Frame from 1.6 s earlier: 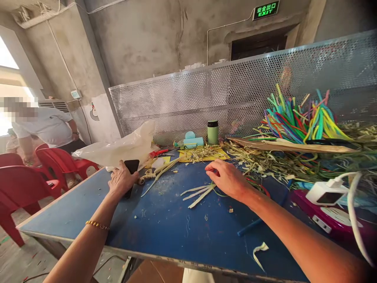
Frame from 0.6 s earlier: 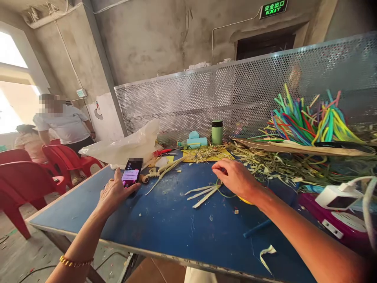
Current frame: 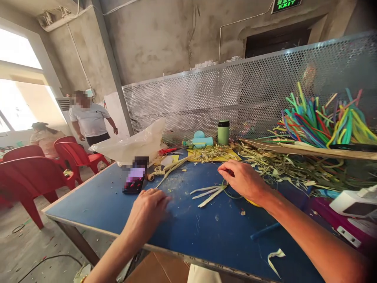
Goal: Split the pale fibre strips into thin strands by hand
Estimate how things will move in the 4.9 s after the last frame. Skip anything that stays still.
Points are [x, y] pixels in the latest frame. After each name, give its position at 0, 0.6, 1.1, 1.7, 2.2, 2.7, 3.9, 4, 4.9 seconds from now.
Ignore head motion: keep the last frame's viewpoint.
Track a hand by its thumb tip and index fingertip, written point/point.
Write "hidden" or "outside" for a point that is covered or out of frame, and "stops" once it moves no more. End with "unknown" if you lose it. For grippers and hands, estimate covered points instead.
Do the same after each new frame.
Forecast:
bundle of pale fibre strips: [211, 193] [211, 193] [211, 193] [212, 192] [214, 192] [213, 194] [205, 180] [205, 180] [213, 183]
left hand: [168, 197]/[169, 205] [139, 177]/[121, 170] [145, 179]/[126, 166] [234, 194]/[225, 188] [222, 181]/[224, 181] [225, 195]/[222, 189] [218, 168]/[215, 170] [217, 167]/[213, 168] [225, 171]/[221, 173]
right hand: [222, 170]/[220, 175] [221, 170]/[220, 176] [221, 170]/[221, 176] [229, 163]/[227, 167] [238, 159]/[234, 163] [231, 172]/[233, 179] [236, 172]/[225, 168] [239, 169]/[228, 163] [225, 165]/[224, 168]

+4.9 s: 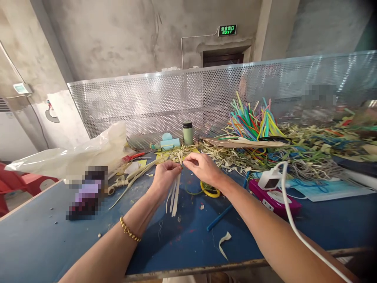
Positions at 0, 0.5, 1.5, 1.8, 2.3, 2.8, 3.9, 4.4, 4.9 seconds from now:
left hand: [184, 168]/[181, 171] [184, 167]/[183, 170] [182, 164]/[180, 168] [182, 164]/[178, 169] [183, 166]/[182, 169] [185, 167]/[183, 170] [183, 164]/[179, 165] [183, 164]/[179, 170] [179, 162]/[174, 167]
right hand: [184, 162]/[184, 166] [182, 159]/[188, 168] [182, 167]/[185, 173] [180, 170]/[183, 175] [186, 165]/[184, 166] [186, 164]/[184, 167] unknown

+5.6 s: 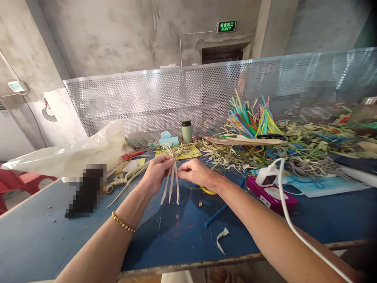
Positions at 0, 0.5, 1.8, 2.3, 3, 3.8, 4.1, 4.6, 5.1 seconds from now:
right hand: [180, 175]/[180, 181] [181, 177]/[178, 179] [180, 169]/[185, 175] [185, 166]/[185, 171] [181, 164]/[179, 167] [183, 165]/[184, 167] [181, 164]/[182, 168] stops

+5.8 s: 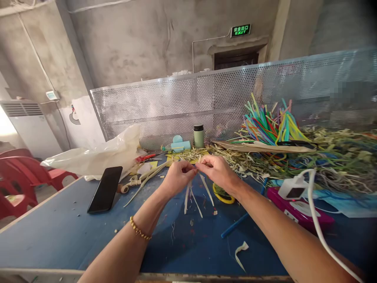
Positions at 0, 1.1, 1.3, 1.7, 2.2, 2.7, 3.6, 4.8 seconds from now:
bundle of pale fibre strips: [193, 184] [187, 173] [186, 174] [183, 171] [188, 175] [189, 173] [178, 176] [183, 176]
small hank of green twine: [222, 190] [222, 190] [222, 190] [222, 190] [222, 190] [222, 190] [219, 174] [203, 169]
left hand: [197, 170]/[192, 177] [191, 163]/[188, 168] [190, 164]/[187, 168] [189, 163]/[187, 166] [191, 162]/[188, 165] [190, 162]/[188, 164] [183, 162]/[179, 166] [186, 165]/[185, 166]
right hand: [196, 164]/[202, 171] [196, 162]/[198, 168] [194, 167]/[198, 174] [203, 162]/[203, 166] [194, 172]/[196, 177] [194, 167]/[196, 171] [215, 181]/[222, 182] [223, 186]/[222, 183]

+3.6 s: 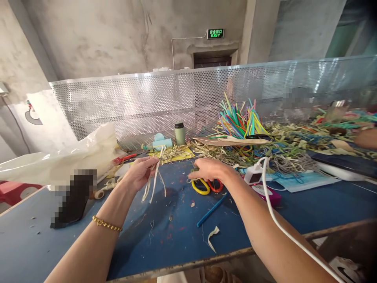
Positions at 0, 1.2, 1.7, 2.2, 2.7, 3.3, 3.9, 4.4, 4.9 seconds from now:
black smartphone: [74, 200] [74, 200] [74, 200] [74, 200] [74, 200] [74, 200] [74, 200] [75, 198] [80, 188]
bundle of pale fibre strips: [157, 173] [162, 172] [157, 169] [158, 168] [158, 169] [160, 168] [169, 188] [176, 195] [176, 195]
scissors with yellow and red handles: [205, 184] [204, 179] [205, 177] [193, 192] [186, 189] [180, 184] [184, 172] [197, 178] [206, 181]
small hank of green twine: [195, 167] [180, 163] stops
left hand: [161, 159]/[157, 163] [164, 161]/[164, 163] [162, 158]/[159, 160] [164, 159]/[160, 161] [164, 158]/[161, 163] [168, 160]/[166, 164] [174, 173]/[171, 176] [102, 172]/[82, 174] [94, 195]/[67, 185]
right hand: [193, 175]/[199, 175] [200, 178]/[200, 176] [198, 169]/[204, 180] [185, 169]/[186, 205] [185, 166]/[181, 199] [181, 165]/[180, 192] [176, 167]/[183, 170] [195, 174]/[199, 172] [188, 166]/[193, 168]

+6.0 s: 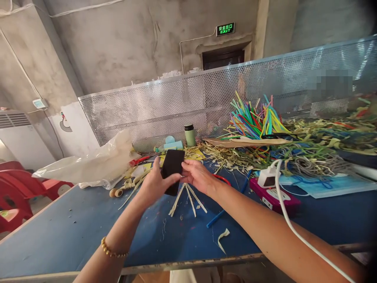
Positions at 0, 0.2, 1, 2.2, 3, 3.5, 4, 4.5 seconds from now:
left hand: [180, 173]/[161, 158] [156, 160]/[171, 172] [177, 179]/[180, 181] [174, 175]/[179, 179] [157, 167]/[181, 174] stops

